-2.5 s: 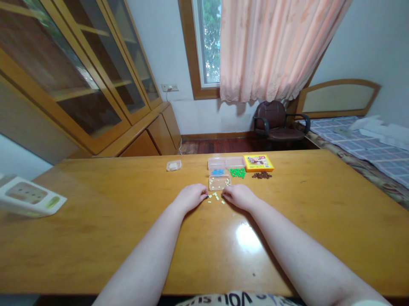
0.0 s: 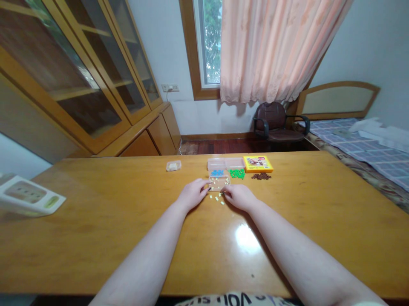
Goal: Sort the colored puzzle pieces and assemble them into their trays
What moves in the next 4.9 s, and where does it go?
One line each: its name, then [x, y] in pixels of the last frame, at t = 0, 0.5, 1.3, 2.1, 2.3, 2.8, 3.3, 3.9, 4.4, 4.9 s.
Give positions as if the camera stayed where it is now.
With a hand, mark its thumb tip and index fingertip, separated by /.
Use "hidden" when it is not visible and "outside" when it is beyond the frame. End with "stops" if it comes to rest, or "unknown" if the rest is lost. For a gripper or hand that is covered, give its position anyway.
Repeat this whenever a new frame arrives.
left hand: [209, 190]/[212, 185] [209, 194]/[211, 193] [209, 199]/[209, 197] [210, 199]/[211, 197] [211, 200]/[214, 196] [211, 199]/[211, 198] [211, 190]/[214, 183] [214, 200]/[216, 199] [214, 199]/[215, 199] [210, 197]/[209, 195]
right hand: [225, 194]/[223, 194] [225, 196]/[225, 196] [225, 197]/[221, 194] [225, 200]/[221, 199] [226, 204]/[220, 202] [224, 203]/[221, 203] [229, 184]/[227, 183] [224, 197]/[224, 199] [226, 189]/[224, 187] [218, 204]/[214, 201]

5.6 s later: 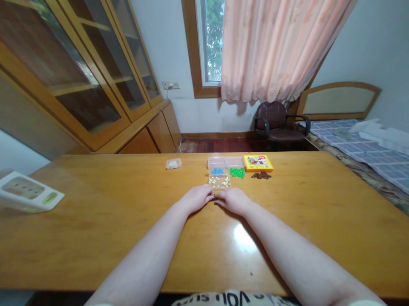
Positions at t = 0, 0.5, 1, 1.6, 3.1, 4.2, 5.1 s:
clear plastic box for yellow pieces: [219, 181] [219, 181] [219, 181] [218, 182] [214, 185] [190, 161] [191, 161]
pinkish clear hinged box for blue pieces: [216, 162] [216, 162] [216, 162] [216, 162] [216, 162] [216, 162] [218, 182]
pile of blue puzzle pieces: [217, 172] [217, 172] [217, 172] [217, 172] [217, 172] [217, 172] [222, 195]
left hand: [214, 198]/[212, 198] [215, 195]/[214, 196] [215, 190]/[216, 187] [214, 192]/[205, 168] [223, 211]/[219, 190] [205, 171]/[202, 159] [216, 200]/[221, 185]
right hand: [215, 203]/[215, 200] [216, 197]/[218, 197] [222, 189]/[220, 188] [228, 181]/[231, 166] [221, 190]/[216, 189] [224, 185]/[221, 186] [233, 177]/[228, 171]

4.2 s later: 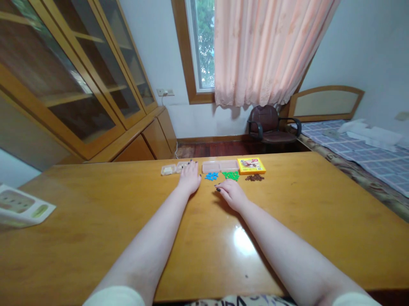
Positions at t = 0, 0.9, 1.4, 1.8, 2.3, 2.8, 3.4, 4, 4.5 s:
pinkish clear hinged box for blue pieces: [211, 167] [212, 186] [212, 188] [212, 187] [213, 187] [213, 188] [214, 187] stops
pile of blue puzzle pieces: [212, 176] [215, 199] [210, 201] stops
left hand: [200, 176]/[197, 164] [211, 205]/[216, 189] [204, 197]/[203, 181] [210, 195]/[203, 178] [213, 191]/[205, 178] [212, 189]/[206, 178] [211, 191]/[207, 180] [211, 191]/[208, 182] [214, 194]/[206, 179]
right hand: [218, 189]/[215, 190] [226, 181]/[222, 175] [217, 196]/[215, 181] [217, 195]/[214, 181] [220, 191]/[215, 184] [220, 190]/[217, 186] [218, 190]/[222, 177] [218, 190]/[223, 178] [225, 184]/[227, 178]

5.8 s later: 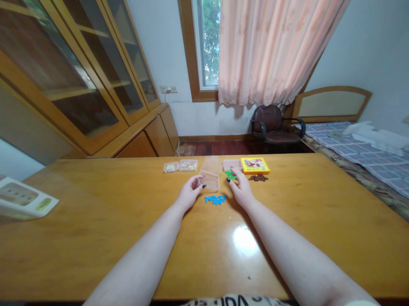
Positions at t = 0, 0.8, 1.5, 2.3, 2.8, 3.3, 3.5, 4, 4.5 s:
left hand: [206, 186]/[205, 178] [201, 191]/[204, 189] [204, 198]/[205, 198] [205, 193]/[207, 193] [205, 197]/[206, 197] [205, 198]/[205, 199] [204, 198]/[204, 199] [206, 193]/[206, 191] [207, 201]/[206, 200]
right hand: [229, 180]/[229, 169] [226, 185]/[224, 186] [229, 196]/[228, 197] [227, 186]/[226, 185] [228, 199]/[224, 197] [227, 199]/[225, 198] [227, 199]/[227, 199] [225, 186]/[225, 185] [227, 199]/[223, 198]

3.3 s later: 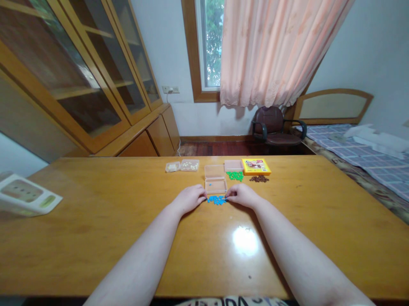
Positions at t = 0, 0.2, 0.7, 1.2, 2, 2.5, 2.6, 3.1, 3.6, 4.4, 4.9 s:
left hand: [206, 198]/[206, 199] [205, 198]/[205, 199] [207, 193]/[207, 191] [208, 201]/[207, 199] [208, 191]/[210, 188] [208, 199]/[210, 198] [209, 199]/[211, 199] [206, 200]/[209, 199] [206, 199]/[207, 199] [204, 198]/[205, 197] [202, 199]/[202, 198]
right hand: [228, 199]/[226, 198] [228, 199]/[227, 199] [226, 186]/[226, 185] [228, 199]/[224, 199] [226, 199]/[226, 200] [225, 189]/[225, 190] [226, 186]/[225, 188] [226, 187]/[225, 188] [225, 197]/[222, 198] [225, 197]/[223, 197] [226, 189]/[224, 188]

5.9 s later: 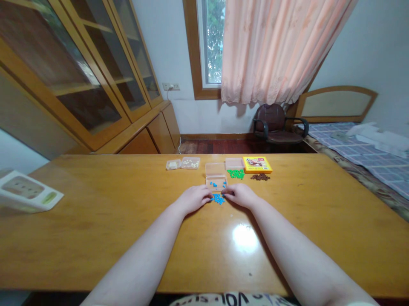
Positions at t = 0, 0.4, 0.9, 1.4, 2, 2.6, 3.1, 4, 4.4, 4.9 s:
left hand: [210, 200]/[212, 199] [209, 197]/[211, 197] [210, 195]/[213, 195] [208, 196]/[208, 197] [207, 189]/[209, 188] [209, 197]/[212, 197] [210, 194]/[211, 193] [209, 199]/[214, 200] [210, 200]/[214, 200] [208, 201]/[209, 200]
right hand: [225, 195]/[222, 195] [225, 195]/[224, 196] [226, 195]/[224, 194] [224, 196]/[223, 196] [226, 194]/[221, 193] [224, 196]/[221, 195] [225, 189]/[224, 189] [227, 194]/[226, 195] [228, 186]/[226, 186] [227, 199]/[222, 199]

